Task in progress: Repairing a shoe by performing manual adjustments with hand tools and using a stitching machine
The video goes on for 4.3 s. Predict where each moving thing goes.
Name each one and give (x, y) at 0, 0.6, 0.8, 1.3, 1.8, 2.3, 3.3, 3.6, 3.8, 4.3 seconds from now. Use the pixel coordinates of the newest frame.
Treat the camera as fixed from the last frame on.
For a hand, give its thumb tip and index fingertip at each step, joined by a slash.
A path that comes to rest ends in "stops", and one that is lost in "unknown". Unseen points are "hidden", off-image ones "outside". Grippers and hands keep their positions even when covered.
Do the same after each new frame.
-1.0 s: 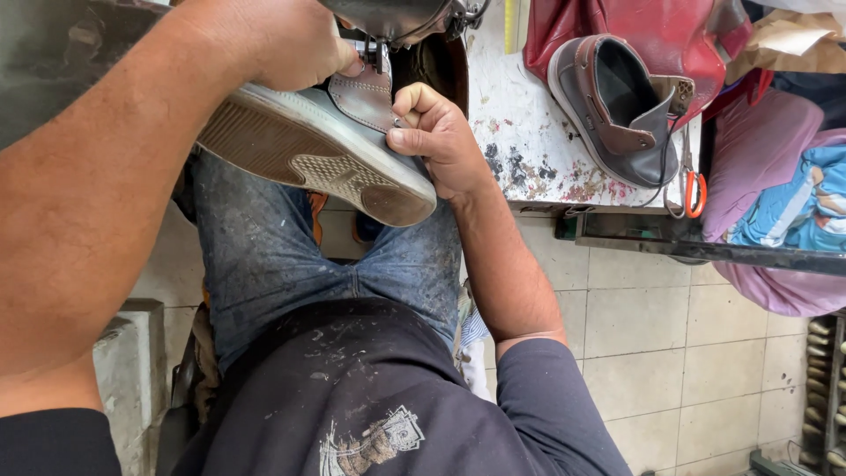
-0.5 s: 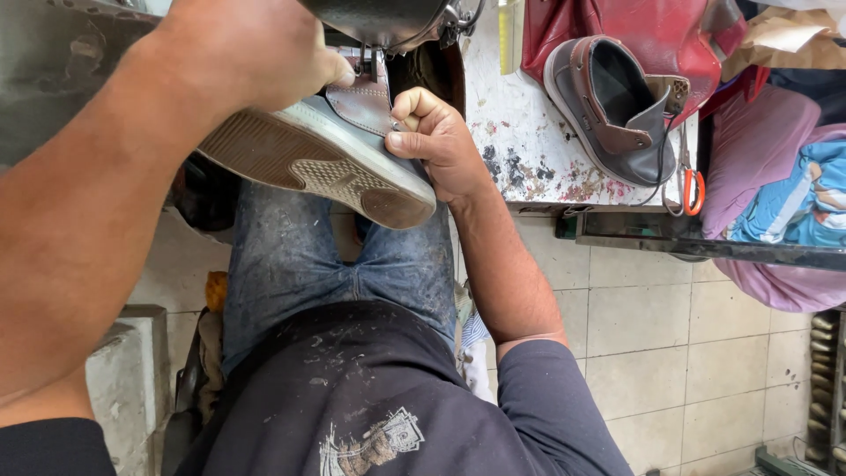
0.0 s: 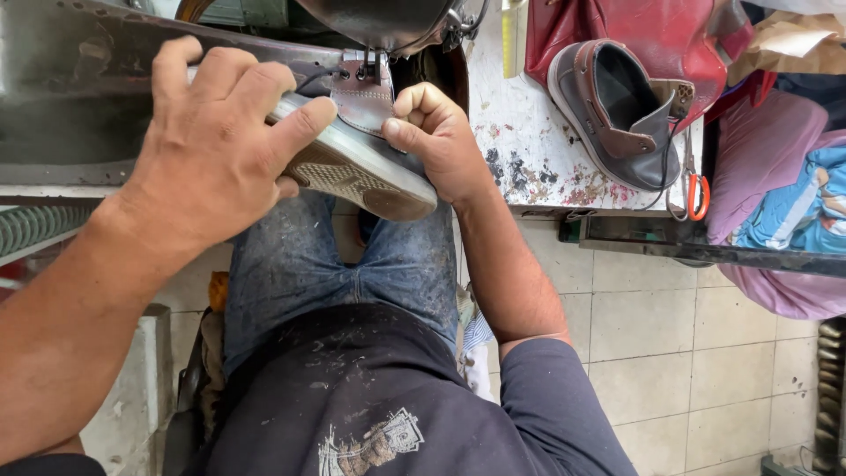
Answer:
grey and brown boat shoe: (337, 148) (342, 145) (341, 145) (334, 150) (331, 135) (327, 134) stops
left hand: (281, 193)/(323, 105) (279, 191)/(320, 112) (277, 190)/(318, 112) (294, 149)/(305, 109) outside outside outside outside outside outside
right hand: (386, 128)/(401, 119) (422, 99)/(418, 115) (437, 98)/(428, 110) (359, 206)/(387, 104) (367, 198)/(400, 92) (366, 196)/(397, 89) stops

